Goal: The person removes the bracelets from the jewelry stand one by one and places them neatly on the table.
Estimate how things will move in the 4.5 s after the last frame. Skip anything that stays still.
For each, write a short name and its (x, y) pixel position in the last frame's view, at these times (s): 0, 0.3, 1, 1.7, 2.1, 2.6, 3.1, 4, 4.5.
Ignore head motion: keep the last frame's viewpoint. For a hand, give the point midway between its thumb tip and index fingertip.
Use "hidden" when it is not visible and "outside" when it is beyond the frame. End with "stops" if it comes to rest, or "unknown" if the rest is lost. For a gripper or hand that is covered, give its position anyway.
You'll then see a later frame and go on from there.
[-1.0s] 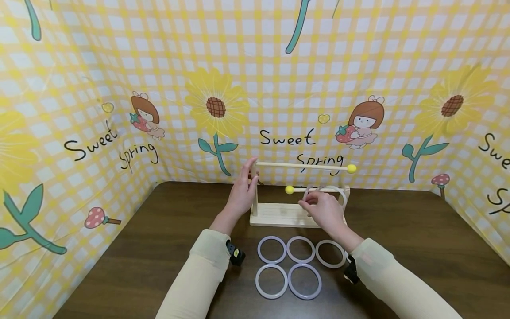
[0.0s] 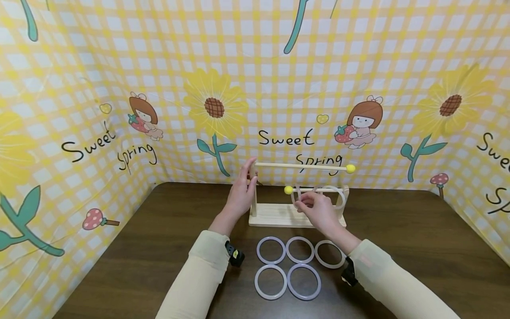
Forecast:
pale pink translucent bracelet: (297, 198) (292, 198) (288, 204) (309, 214) (329, 233) (341, 262) (344, 273) (343, 286) (341, 285)
right hand: (287, 201) (285, 201) (288, 207) (311, 210) (326, 224) (333, 247) (333, 257) (333, 270) (333, 270)

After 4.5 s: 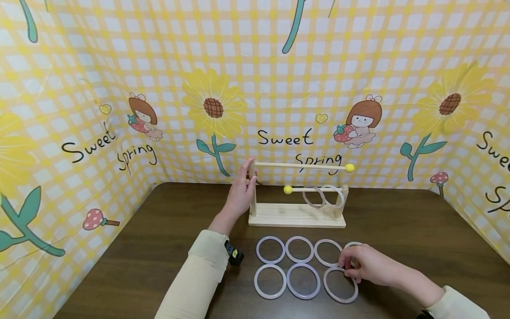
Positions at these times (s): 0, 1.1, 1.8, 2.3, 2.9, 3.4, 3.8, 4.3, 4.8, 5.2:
dusky pink translucent bracelet: (315, 196) (315, 196) (315, 196) (314, 197) (310, 197) (306, 197) (300, 198) (296, 198) (291, 201) (296, 207)
right hand: (332, 269) (328, 255) (316, 207) (314, 197) (308, 197) (303, 198) (295, 199) (291, 200) (292, 203) (297, 206)

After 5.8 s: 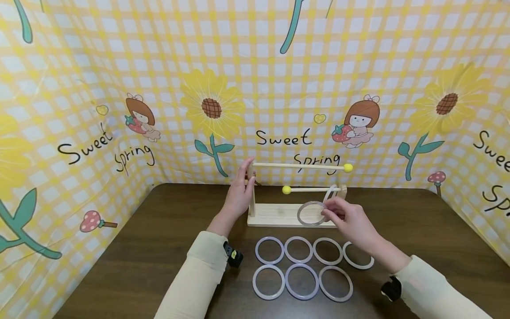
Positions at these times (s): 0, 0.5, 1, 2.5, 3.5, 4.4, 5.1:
dusky pink translucent bracelet: (312, 214) (337, 223) (360, 242) (375, 286) (370, 284) stops
right hand: (313, 210) (337, 217) (357, 231) (364, 270) (362, 270) (347, 238) (329, 209)

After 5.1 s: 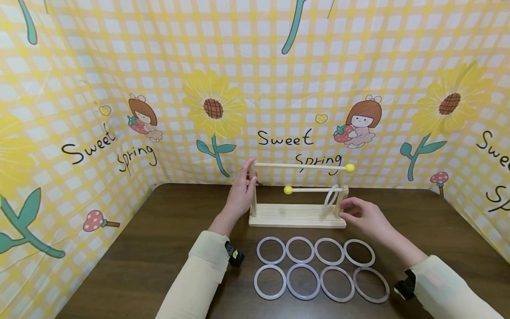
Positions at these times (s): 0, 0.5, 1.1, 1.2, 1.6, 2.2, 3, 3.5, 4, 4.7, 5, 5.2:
white bracelet: (331, 197) (331, 197) (331, 198) (330, 198) (328, 200) (322, 200) (301, 199) (295, 199) (291, 197) (295, 199) (302, 201) (310, 204)
right hand: (330, 209) (322, 205) (317, 205) (317, 206) (317, 206) (314, 205) (296, 205) (288, 205) (287, 204) (294, 204) (302, 206) (309, 208)

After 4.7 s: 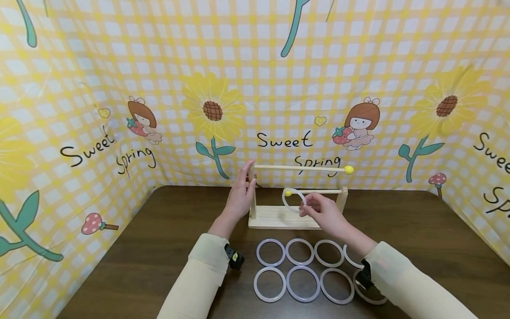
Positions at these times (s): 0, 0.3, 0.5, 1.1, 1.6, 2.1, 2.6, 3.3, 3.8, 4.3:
white bracelet: (294, 200) (302, 203) (309, 206) (339, 219) (371, 229) (395, 244) (400, 263) (408, 285) (408, 288) (406, 289)
right hand: (293, 206) (301, 207) (308, 209) (339, 214) (370, 219) (390, 230) (389, 247) (393, 268) (394, 272) (392, 273)

